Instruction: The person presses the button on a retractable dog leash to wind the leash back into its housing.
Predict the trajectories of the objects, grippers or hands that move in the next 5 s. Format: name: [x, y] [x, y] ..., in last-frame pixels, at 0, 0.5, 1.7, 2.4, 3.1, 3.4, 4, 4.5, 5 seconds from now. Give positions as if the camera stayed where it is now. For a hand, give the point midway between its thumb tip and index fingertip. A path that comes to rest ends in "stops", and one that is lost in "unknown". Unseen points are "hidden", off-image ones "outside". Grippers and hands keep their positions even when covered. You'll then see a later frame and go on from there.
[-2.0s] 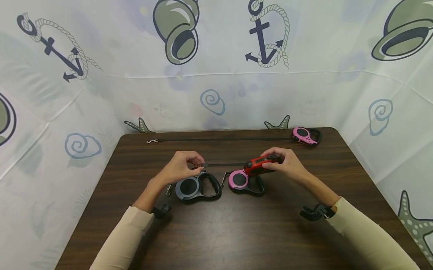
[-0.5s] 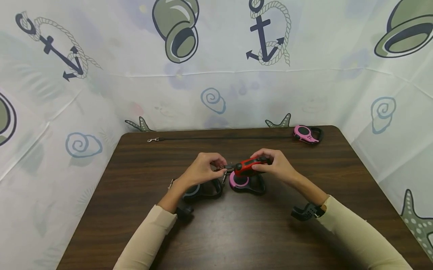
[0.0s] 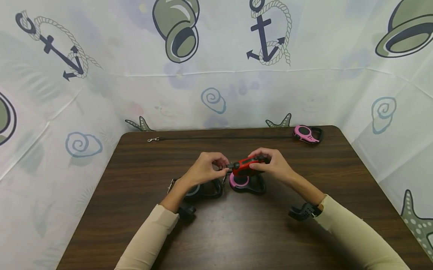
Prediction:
red retractable dog leash: [248, 165] [247, 163] [219, 152] [202, 152] [195, 157] stops
left hand: [222, 168] [223, 167] [202, 151] [184, 150] [179, 153] [177, 155] [178, 156] [171, 150] [157, 143]
right hand: [244, 162] [243, 159] [218, 145] [206, 145] [200, 151] [199, 151] [199, 151] [208, 147] [231, 145]

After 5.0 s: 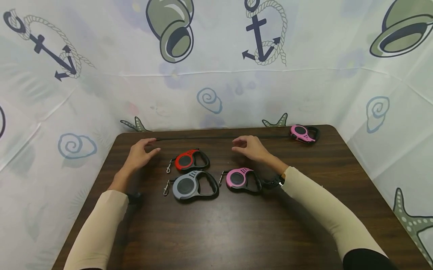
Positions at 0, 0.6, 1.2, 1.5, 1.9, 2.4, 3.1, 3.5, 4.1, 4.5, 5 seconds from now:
right hand: [227, 146] [259, 145] [291, 140] [297, 139] [299, 140] [299, 143] stops

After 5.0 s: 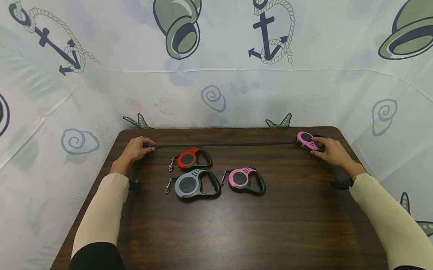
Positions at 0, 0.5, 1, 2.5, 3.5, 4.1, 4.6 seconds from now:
pink retractable dog leash: [310, 142] [311, 140] [313, 138] [320, 147] [323, 147] [324, 146] [324, 143]
left hand: [149, 147] [147, 148] [144, 143] [133, 149] stops
right hand: [305, 146] [307, 144] [307, 140] [317, 137] [320, 137] [322, 136] [322, 134]

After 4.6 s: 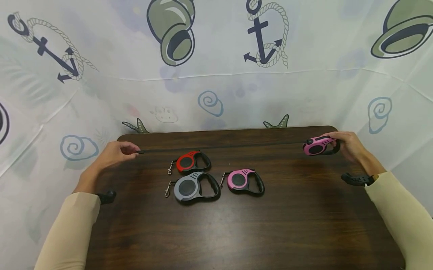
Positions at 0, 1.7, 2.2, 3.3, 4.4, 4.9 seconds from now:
pink retractable dog leash: [320, 146] [318, 148] [314, 148] [305, 150] [293, 150] [287, 153]
left hand: [133, 154] [137, 154] [142, 153] [147, 154] [158, 154] [162, 155]

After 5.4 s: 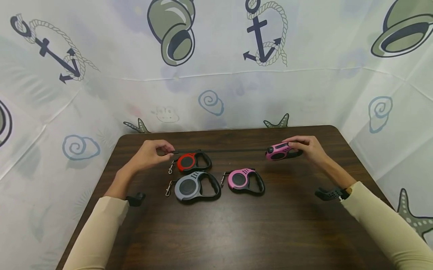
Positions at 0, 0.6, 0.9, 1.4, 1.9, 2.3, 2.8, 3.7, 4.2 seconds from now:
pink retractable dog leash: [282, 151] [277, 152] [274, 152] [271, 153] [267, 153] [265, 153] [262, 154] [256, 155] [252, 154]
left hand: [167, 154] [172, 154] [175, 154] [178, 154] [182, 154] [184, 154] [189, 155] [197, 155] [201, 155]
right hand: [281, 143] [275, 144] [273, 145] [270, 144] [265, 145] [262, 146] [259, 148] [253, 149] [249, 148]

